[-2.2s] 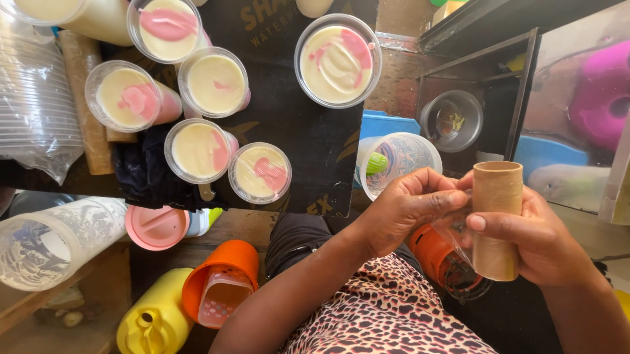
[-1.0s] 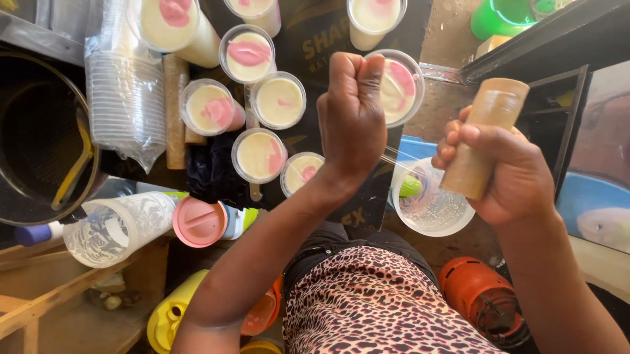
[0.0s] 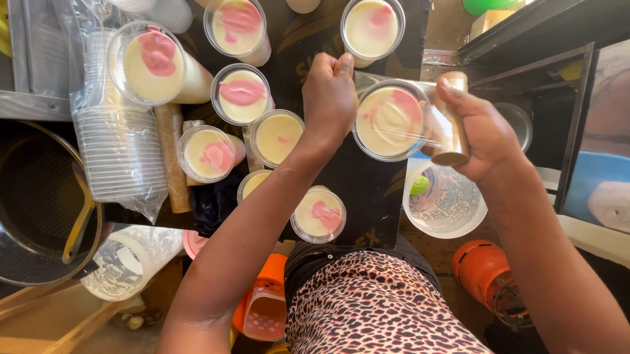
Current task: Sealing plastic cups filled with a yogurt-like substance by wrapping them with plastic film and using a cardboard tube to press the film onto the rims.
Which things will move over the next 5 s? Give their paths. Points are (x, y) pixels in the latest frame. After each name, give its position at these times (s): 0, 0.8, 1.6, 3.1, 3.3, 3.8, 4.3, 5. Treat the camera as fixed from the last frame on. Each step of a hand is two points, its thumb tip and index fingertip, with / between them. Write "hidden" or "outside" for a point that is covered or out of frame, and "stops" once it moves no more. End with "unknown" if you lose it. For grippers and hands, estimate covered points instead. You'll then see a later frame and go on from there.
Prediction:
cardboard roll of plastic film: (451, 118) (431, 126) (430, 124) (431, 133) (426, 141) (402, 173) (506, 195) (471, 153)
large plastic cup of pink-swirled yogurt: (391, 120) (391, 120) (391, 120) (394, 119) (393, 116) (381, 115) (404, 130) (400, 130)
left hand: (345, 55)/(344, 79) (359, 90)/(353, 97) (340, 152)/(343, 132) (441, 127)/(414, 79) (448, 122)/(411, 75) (416, 117)/(408, 68) (423, 107)/(388, 63) (402, 76)/(417, 79)
right hand: (440, 83)/(426, 97) (419, 95)/(409, 103) (416, 94)/(408, 103) (421, 107)/(409, 111) (438, 115)/(404, 103) (395, 157)/(394, 152) (493, 189)/(505, 164) (460, 152)/(466, 128)

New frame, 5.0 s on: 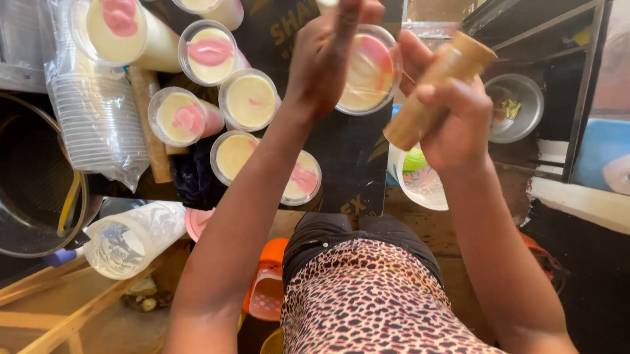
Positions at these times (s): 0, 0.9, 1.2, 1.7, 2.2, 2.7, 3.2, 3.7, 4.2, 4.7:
cardboard roll of plastic film: (439, 91) (426, 56) (459, 85) (455, 100) (460, 135) (459, 156) (440, 172) (456, 177) (485, 215) (501, 273)
left hand: outside/(382, 16) (302, 68)/(310, 36) (388, 126)/(314, 88) (389, 104)/(316, 67) (444, 197)/(406, 159) (424, 172)/(408, 185) (410, 167)/(398, 173) (419, 166)/(400, 175) (442, 236)/(443, 203) (449, 264)/(490, 268)
right hand: (426, 90)/(433, 64) (426, 48)/(400, 33) (461, 79)/(442, 62) (451, 101)/(440, 73) (451, 117)/(438, 114) (446, 164)/(453, 125) (424, 184)/(424, 158) (439, 207)/(440, 165) (440, 229)/(471, 193) (495, 187)/(452, 189)

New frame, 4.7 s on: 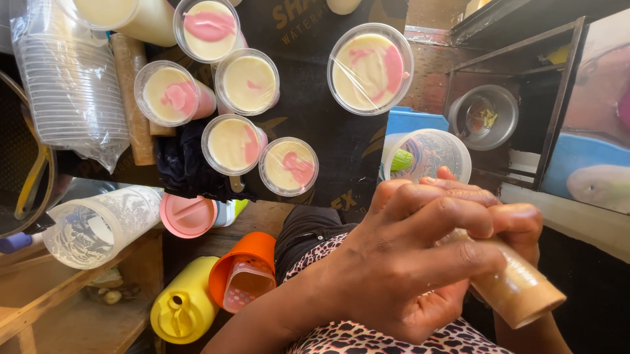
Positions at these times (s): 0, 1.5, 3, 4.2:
cardboard roll of plastic film: (497, 272) (492, 283) (433, 226) (418, 231)
left hand: (456, 262)/(500, 266) (468, 272)/(473, 270) (406, 231)/(404, 225) (396, 246)/(386, 242)
right hand: (487, 191)/(447, 190) (455, 218)/(453, 217) (407, 277)/(394, 245) (417, 274)/(392, 234)

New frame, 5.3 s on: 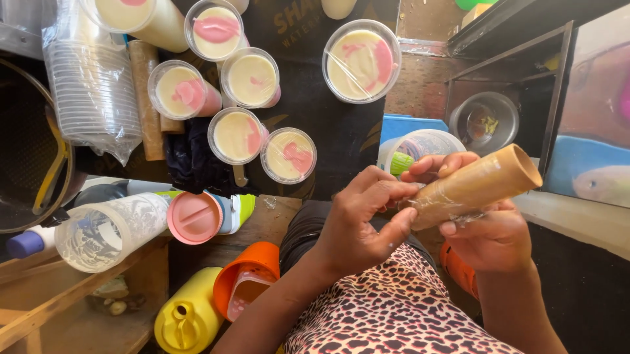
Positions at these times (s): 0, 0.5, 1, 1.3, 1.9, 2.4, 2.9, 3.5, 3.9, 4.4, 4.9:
cardboard roll of plastic film: (472, 188) (444, 176) (441, 193) (442, 199) (446, 196) (456, 198) (456, 198) (539, 171) (528, 180) (480, 179) (466, 186)
left hand: (412, 214)/(416, 191) (439, 234)/(404, 181) (425, 206)/(403, 206) (400, 184)/(397, 191) (428, 183)/(406, 193) (424, 180)/(419, 186) (398, 174)/(401, 184) (375, 224)/(364, 226) (360, 228)/(365, 195) (422, 202)/(422, 203) (449, 236)/(415, 235)
right hand: (449, 229)/(448, 174) (411, 210)/(421, 172) (432, 201)/(421, 179) (440, 194)/(423, 165) (429, 208)/(428, 181) (437, 193)/(438, 168) (441, 191)/(434, 165) (530, 166)/(516, 135) (523, 178)/(503, 144) (473, 172)/(454, 140) (472, 174)/(436, 148)

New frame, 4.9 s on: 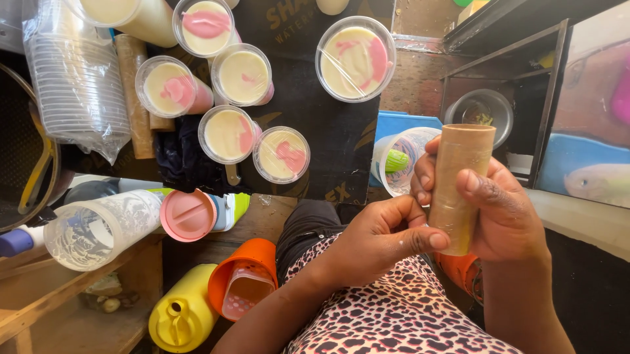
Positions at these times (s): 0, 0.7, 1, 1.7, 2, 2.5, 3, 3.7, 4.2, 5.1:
cardboard roll of plastic film: (460, 189) (428, 187) (412, 193) (478, 176) (481, 182) (479, 197) (477, 192) (426, 131) (408, 35) outside
left hand: (442, 238)/(408, 237) (395, 190)/(389, 200) (384, 186)/(379, 199) (389, 176)/(408, 179) (422, 157)/(448, 162) (444, 176)/(454, 182) (431, 180)/(433, 185) (356, 116)/(362, 120) (308, 84)/(317, 82) (291, 54)/(299, 56)
right hand: (466, 176)/(430, 149) (417, 198)/(418, 159) (415, 195)/(391, 177) (474, 183)/(440, 154) (468, 197)/(432, 142) (468, 216)/(428, 171) (464, 206)/(434, 154) (404, 147)/(404, 111) (379, 69)/(380, 32) (376, 20)/outside

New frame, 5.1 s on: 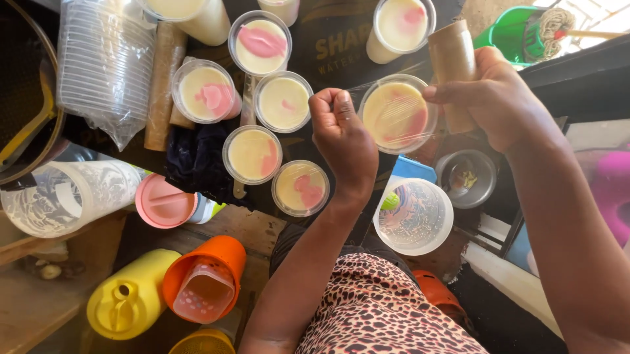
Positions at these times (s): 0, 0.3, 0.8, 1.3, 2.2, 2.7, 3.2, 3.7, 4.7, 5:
cardboard roll of plastic film: (456, 78) (451, 81) (439, 94) (440, 92) (437, 95) (437, 94) (440, 100) (440, 122) (458, 114) (488, 112)
large plastic cup of pink-swirled yogurt: (398, 114) (398, 114) (398, 114) (398, 114) (398, 114) (398, 114) (411, 110) (406, 114) (392, 112) (402, 111)
left hand: (339, 98)/(345, 101) (336, 95)/(343, 99) (344, 99)/(349, 102) (330, 128)/(364, 148) (372, 145)/(370, 151) (432, 196)/(429, 194) (466, 101)/(417, 68) (439, 104)/(409, 64) (359, 109)/(369, 78) (373, 123)/(368, 71)
right hand: (427, 92)/(450, 73) (428, 68)/(439, 76) (424, 72)/(412, 91) (424, 72)/(413, 89) (421, 73)/(408, 87) (422, 72)/(408, 86) (438, 90)/(423, 104) (429, 128)/(417, 113) (447, 119)/(416, 71) (470, 122)/(464, 102)

